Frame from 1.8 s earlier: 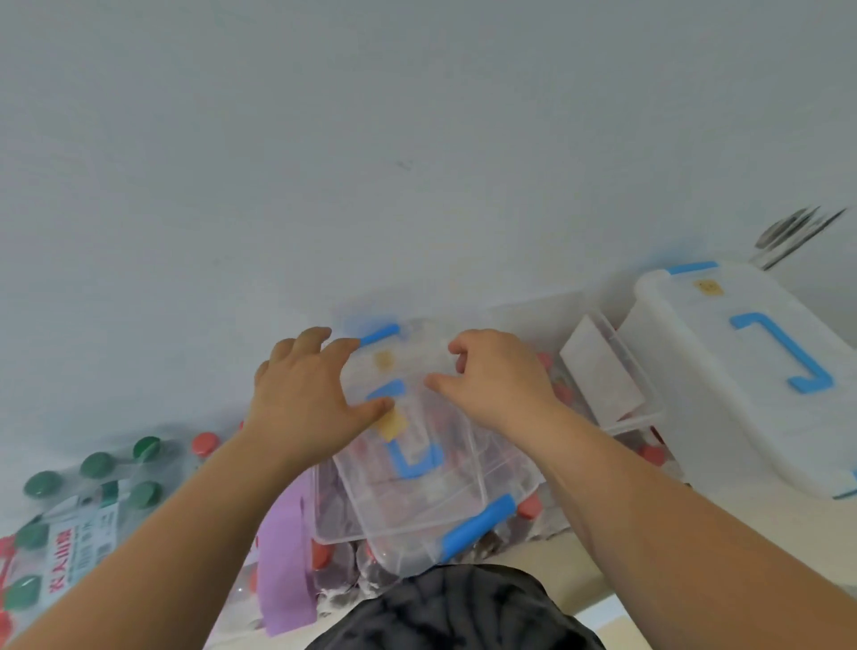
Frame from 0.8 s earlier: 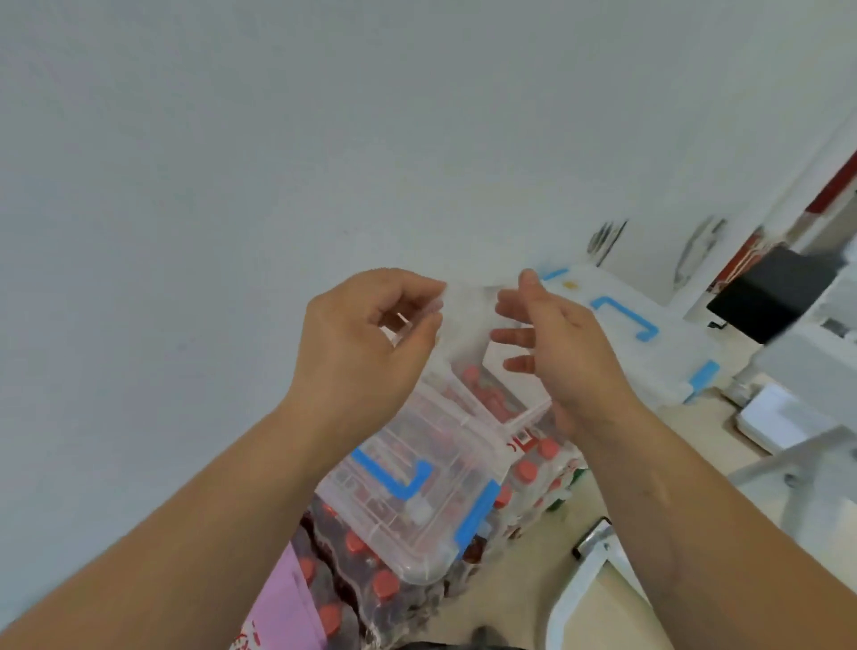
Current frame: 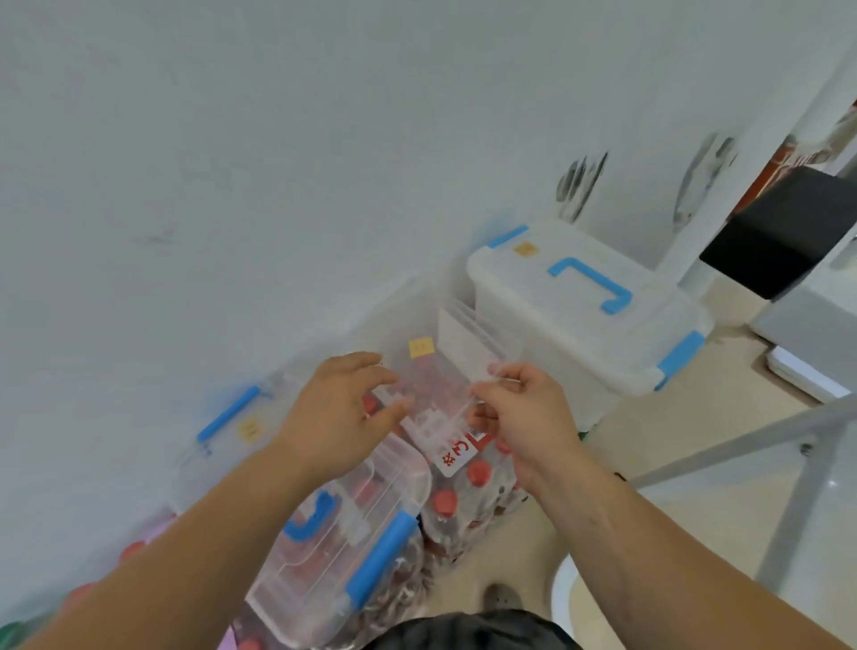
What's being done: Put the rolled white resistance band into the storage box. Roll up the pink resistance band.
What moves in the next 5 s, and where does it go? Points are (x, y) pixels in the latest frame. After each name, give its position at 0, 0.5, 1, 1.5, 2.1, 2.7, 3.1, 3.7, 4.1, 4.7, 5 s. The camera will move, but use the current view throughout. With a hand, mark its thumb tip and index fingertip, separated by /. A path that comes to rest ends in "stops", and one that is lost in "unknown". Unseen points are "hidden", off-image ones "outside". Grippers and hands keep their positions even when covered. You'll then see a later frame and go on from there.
pink resistance band: (161, 531) (161, 531) (161, 531) (161, 531) (161, 531) (161, 531) (161, 531) (160, 639) outside outside outside
left hand: (408, 401)/(400, 375) (436, 416)/(404, 363) (450, 435)/(426, 352) (453, 433)/(430, 351) (401, 408)/(378, 351) (103, 617)/(80, 596) outside outside/(119, 636) outside/(96, 640) outside outside
right hand: (475, 393)/(485, 376) (470, 382)/(510, 335) (486, 385)/(511, 344) (489, 384)/(514, 346) (435, 376)/(442, 353) (94, 588)/(107, 554) outside (193, 621)/(199, 586) outside outside outside

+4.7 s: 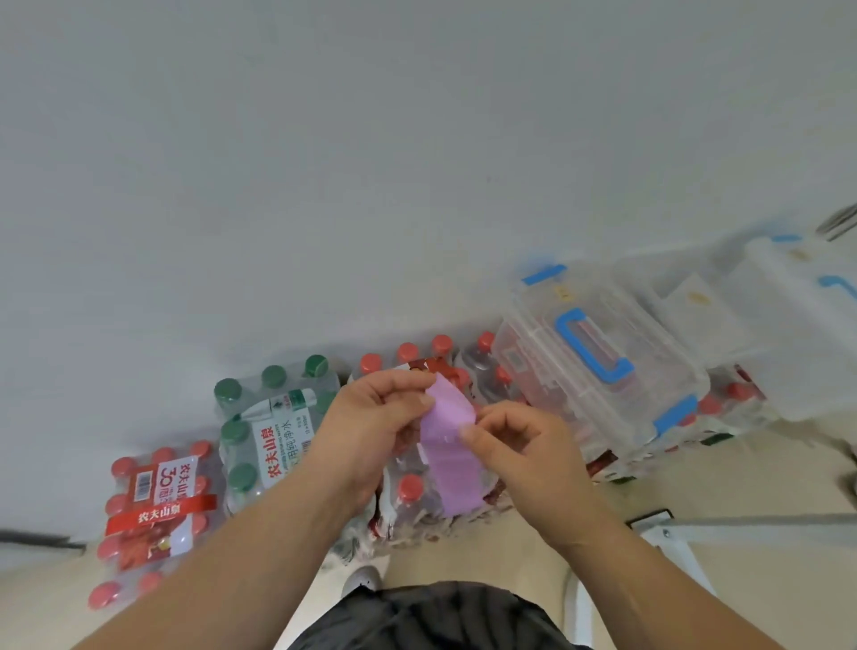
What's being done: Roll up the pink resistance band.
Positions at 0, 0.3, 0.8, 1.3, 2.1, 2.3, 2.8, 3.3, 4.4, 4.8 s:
pink resistance band: (450, 442) (481, 498) (532, 613) (566, 592) (598, 623) (600, 617) outside (630, 613) (657, 647) outside
left hand: (427, 401)/(434, 379) (471, 493)/(481, 474) (505, 582)/(507, 552) (537, 543)/(569, 539) (561, 546)/(602, 541) (562, 557)/(599, 545) (629, 583)/(628, 578) (613, 559)/(641, 564) (615, 574)/(652, 564) (685, 610)/(674, 581)
right hand: (457, 431)/(473, 447) (503, 459)/(502, 449) (532, 558)/(533, 539) (575, 535)/(592, 526) (605, 531)/(618, 529) (608, 544)/(625, 538) (625, 566)/(648, 579) (632, 546)/(650, 556) (656, 574)/(667, 562) (662, 578)/(668, 566)

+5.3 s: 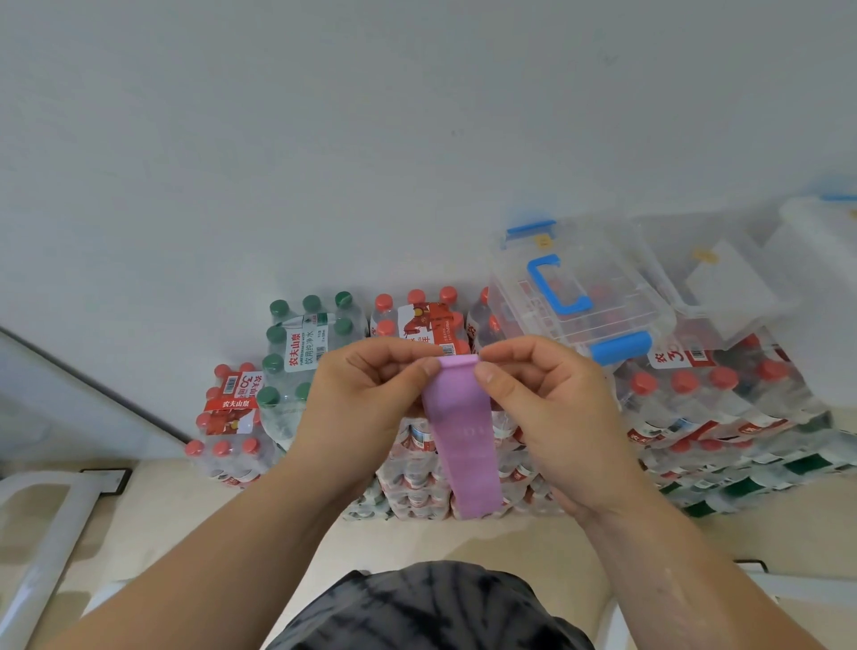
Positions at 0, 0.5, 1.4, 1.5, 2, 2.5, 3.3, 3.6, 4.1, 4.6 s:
pink resistance band: (462, 429) (452, 363) (465, 379) (459, 384) (458, 396) (456, 402) (459, 404) (446, 409) (450, 408) (458, 399)
left hand: (430, 361)/(444, 353) (426, 307)/(437, 298) (450, 330)/(451, 314) (447, 334)/(455, 316) (442, 349)/(448, 334) (442, 347)/(447, 332) (452, 340)/(452, 322) (441, 353)/(449, 341) (440, 352)/(447, 332) (445, 372)/(445, 336)
right hand: (476, 367)/(480, 350) (458, 334)/(460, 328) (469, 323)/(469, 318) (470, 325)/(470, 318) (455, 337)/(461, 321) (457, 336)/(456, 327) (460, 345)/(460, 336) (455, 341)/(458, 327) (451, 350)/(450, 337) (453, 347)/(454, 338)

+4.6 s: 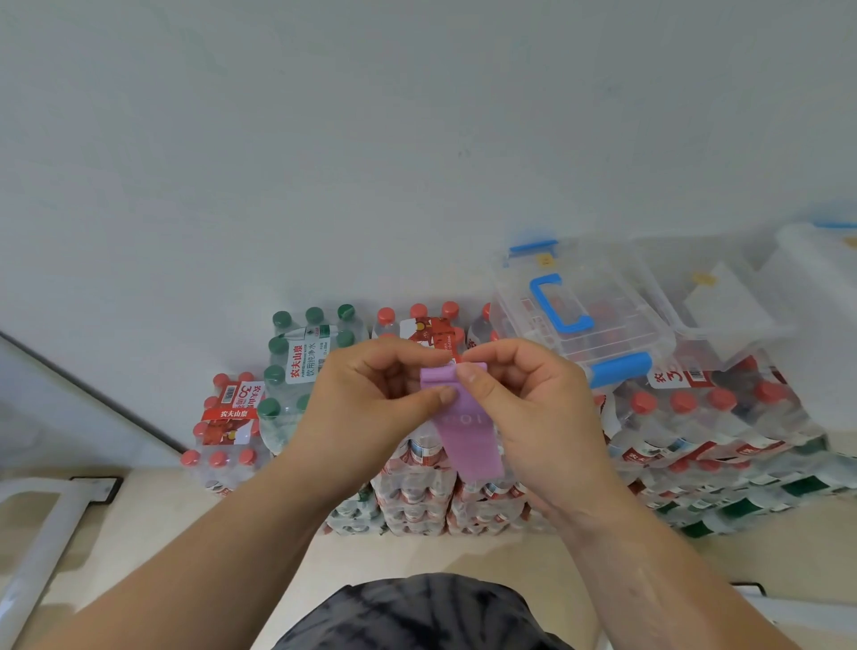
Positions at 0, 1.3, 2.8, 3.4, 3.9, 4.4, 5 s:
left hand: (451, 391)/(452, 355) (444, 370)/(456, 360) (437, 368)/(443, 351) (447, 383)/(452, 365) (465, 385)/(459, 364) (467, 372)/(471, 356) (471, 370)/(477, 356)
right hand: (460, 366)/(460, 357) (461, 364)/(473, 347) (463, 378)/(477, 343) (477, 367)/(481, 362) (477, 366)/(478, 362) (495, 366)/(500, 358) (502, 356)/(498, 358)

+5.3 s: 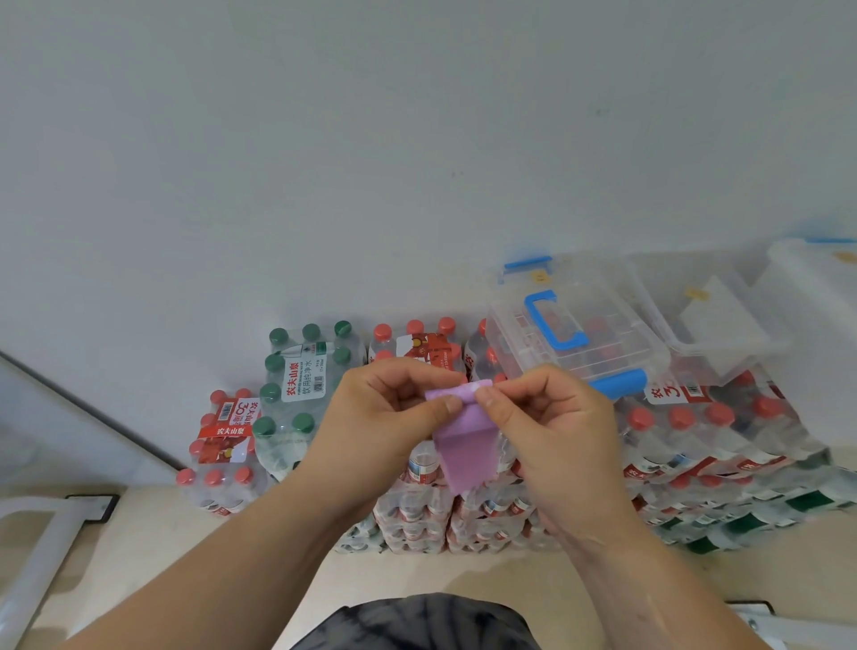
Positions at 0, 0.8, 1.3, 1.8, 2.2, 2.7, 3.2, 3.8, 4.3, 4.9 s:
pink resistance band: (466, 433) (464, 424) (465, 418) (476, 431) (482, 434) (479, 428) (484, 430) (478, 431) (469, 433) (486, 432)
left hand: (459, 396)/(467, 378) (458, 388)/(474, 377) (458, 394)/(467, 377) (466, 390)/(474, 382) (464, 394)/(468, 379) (464, 397)/(466, 377) (468, 407)/(467, 388) (461, 391)/(466, 374) (463, 401)/(454, 392) (461, 409)/(456, 404)
right hand: (479, 386)/(487, 389) (481, 393)/(487, 387) (486, 382)/(490, 375) (491, 383)/(503, 375) (497, 380)/(500, 374) (498, 382)/(495, 375) (494, 380)/(493, 375) (484, 389)/(495, 386) (482, 389)/(492, 372) (491, 382)/(488, 377)

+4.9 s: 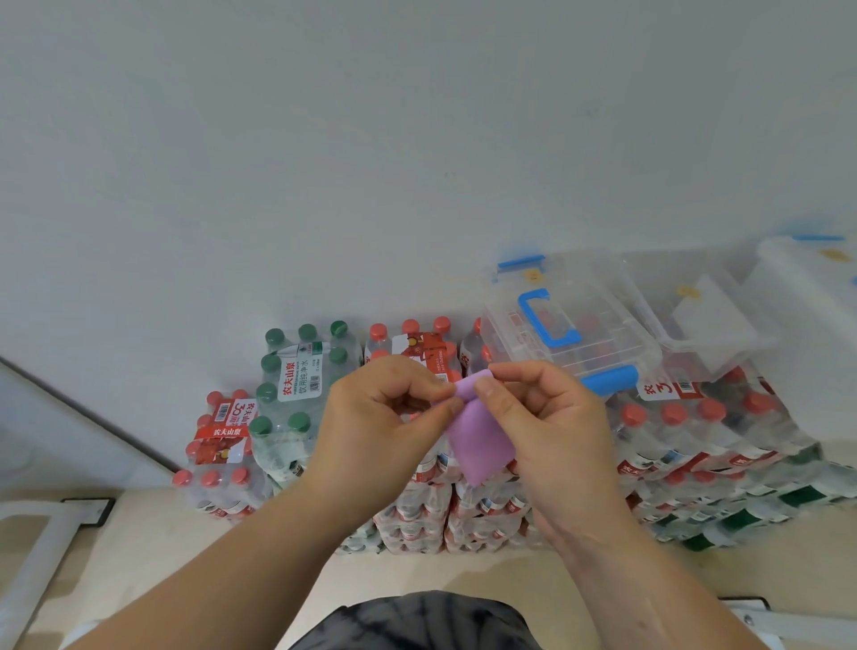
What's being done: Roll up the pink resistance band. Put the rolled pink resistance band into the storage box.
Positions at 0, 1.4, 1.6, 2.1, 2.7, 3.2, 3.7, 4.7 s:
pink resistance band: (478, 426) (477, 424) (479, 420) (480, 420) (475, 404) (489, 391) (433, 351) (593, 349)
left hand: (453, 404)/(448, 399) (466, 405)/(471, 385) (465, 390)/(474, 377) (470, 392)/(476, 382) (467, 394)/(471, 384) (483, 402)/(481, 386) (438, 369)/(450, 350) (555, 360)/(562, 331)
right hand: (482, 376)/(479, 372) (484, 386)/(484, 379) (490, 386)/(490, 374) (490, 391)/(493, 385) (491, 387)/(491, 378) (500, 390)/(504, 387) (433, 355)/(451, 333) (594, 338)/(593, 342)

